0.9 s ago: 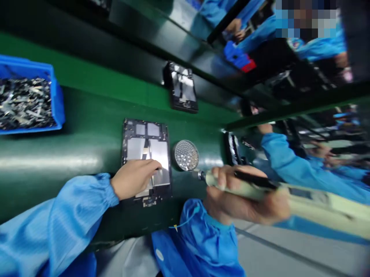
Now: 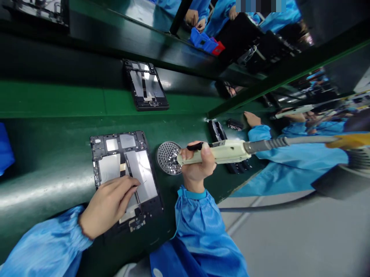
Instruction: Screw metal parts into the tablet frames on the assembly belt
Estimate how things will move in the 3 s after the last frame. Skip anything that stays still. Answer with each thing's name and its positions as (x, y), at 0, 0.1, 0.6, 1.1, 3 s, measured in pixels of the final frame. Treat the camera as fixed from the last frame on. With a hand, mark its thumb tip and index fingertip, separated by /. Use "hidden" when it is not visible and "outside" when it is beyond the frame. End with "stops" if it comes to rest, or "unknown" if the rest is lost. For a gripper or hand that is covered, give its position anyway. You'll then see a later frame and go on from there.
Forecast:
cream electric screwdriver: (217, 152) (216, 152) (224, 169) (168, 123) hidden
black tablet frame with silver panels: (126, 181) (126, 181) (126, 181) (126, 181) (120, 169)
small thin metal part: (142, 183) (141, 184) (91, 141) (98, 139) hidden
left hand: (136, 187)/(141, 186) (135, 188)/(141, 187) (89, 139)/(87, 141) (94, 139)/(94, 142) (102, 183)/(86, 161)
right hand: (203, 145)/(190, 146) (202, 145)/(189, 146) (229, 166)/(204, 158) (129, 120)/(117, 124) unknown

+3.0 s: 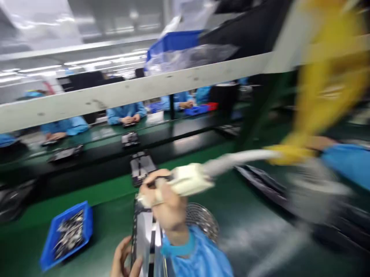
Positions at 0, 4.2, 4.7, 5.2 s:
cream electric screwdriver: (179, 183) (210, 200) (205, 202) outside
black tablet frame with silver panels: (147, 239) hidden (76, 183) (76, 183)
right hand: (158, 176)/(146, 182) (193, 195)/(198, 205) (189, 199)/(193, 205) outside/(142, 274)

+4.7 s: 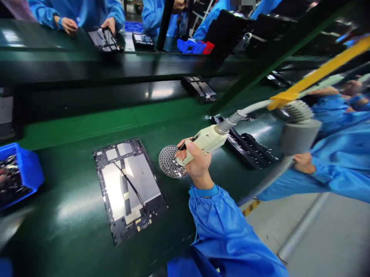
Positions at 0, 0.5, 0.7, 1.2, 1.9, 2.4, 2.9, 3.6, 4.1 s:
cream electric screwdriver: (202, 143) (157, 245) (141, 246) (138, 253) (217, 156) (209, 151) (207, 152) (187, 166) (77, 122)
small thin metal part: hidden (36, 162) (54, 164) (97, 171) (146, 179) (109, 152) (97, 148) (104, 151) (105, 151)
right hand: (186, 140)/(184, 146) (158, 253)/(134, 228) (141, 258)/(123, 236) (130, 267)/(118, 245) (206, 151)/(191, 152) (195, 147)/(184, 150) (193, 149)/(183, 152) (190, 160)/(174, 159) (55, 123)/(65, 133)

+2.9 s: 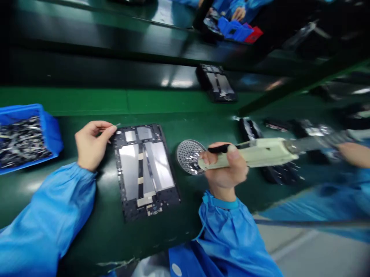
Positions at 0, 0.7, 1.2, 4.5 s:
cream electric screwdriver: (251, 155) (232, 166) (114, 89) hidden
left hand: (118, 127)/(112, 127) (120, 130)/(118, 132) (118, 131)/(120, 133) (149, 143)/(152, 134)
right hand: (233, 148)/(216, 149) (244, 161)/(213, 154) (89, 85)/(95, 101) unknown

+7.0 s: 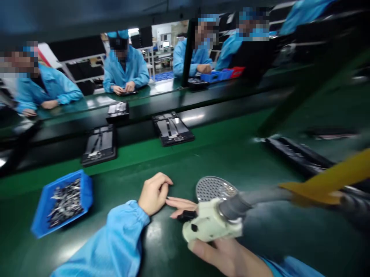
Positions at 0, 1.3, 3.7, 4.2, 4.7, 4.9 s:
cream electric screwdriver: (211, 222) hidden (263, 177) (295, 179) (310, 171) (312, 173)
black tablet frame with silver panels: (172, 129) (160, 135) (175, 235) stops
left hand: (167, 182)/(174, 186) (146, 129)/(146, 134) (94, 181)/(89, 181) (220, 203)/(221, 206) (229, 204)/(225, 206) (229, 201)/(223, 209)

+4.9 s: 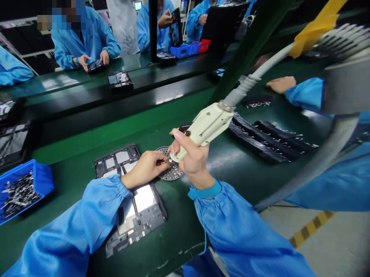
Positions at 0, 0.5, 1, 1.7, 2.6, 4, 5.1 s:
cream electric screwdriver: (203, 129) (204, 131) (190, 136) (179, 140) (176, 143) (102, 260) (179, 141)
small thin metal part: hidden hidden hidden (116, 165) (115, 183) (132, 187) (107, 173)
left hand: (170, 163)/(166, 170) (171, 168)/(172, 172) (155, 165)/(160, 166) (114, 165)/(117, 161) (111, 182)/(113, 181) (127, 192)/(132, 189) (103, 174)/(103, 172)
right hand: (172, 132)/(175, 141) (174, 132)/(174, 140) (163, 137)/(167, 149) (153, 145)/(157, 149) (152, 146)/(160, 154) (93, 261)/(101, 254) (157, 142)/(162, 149)

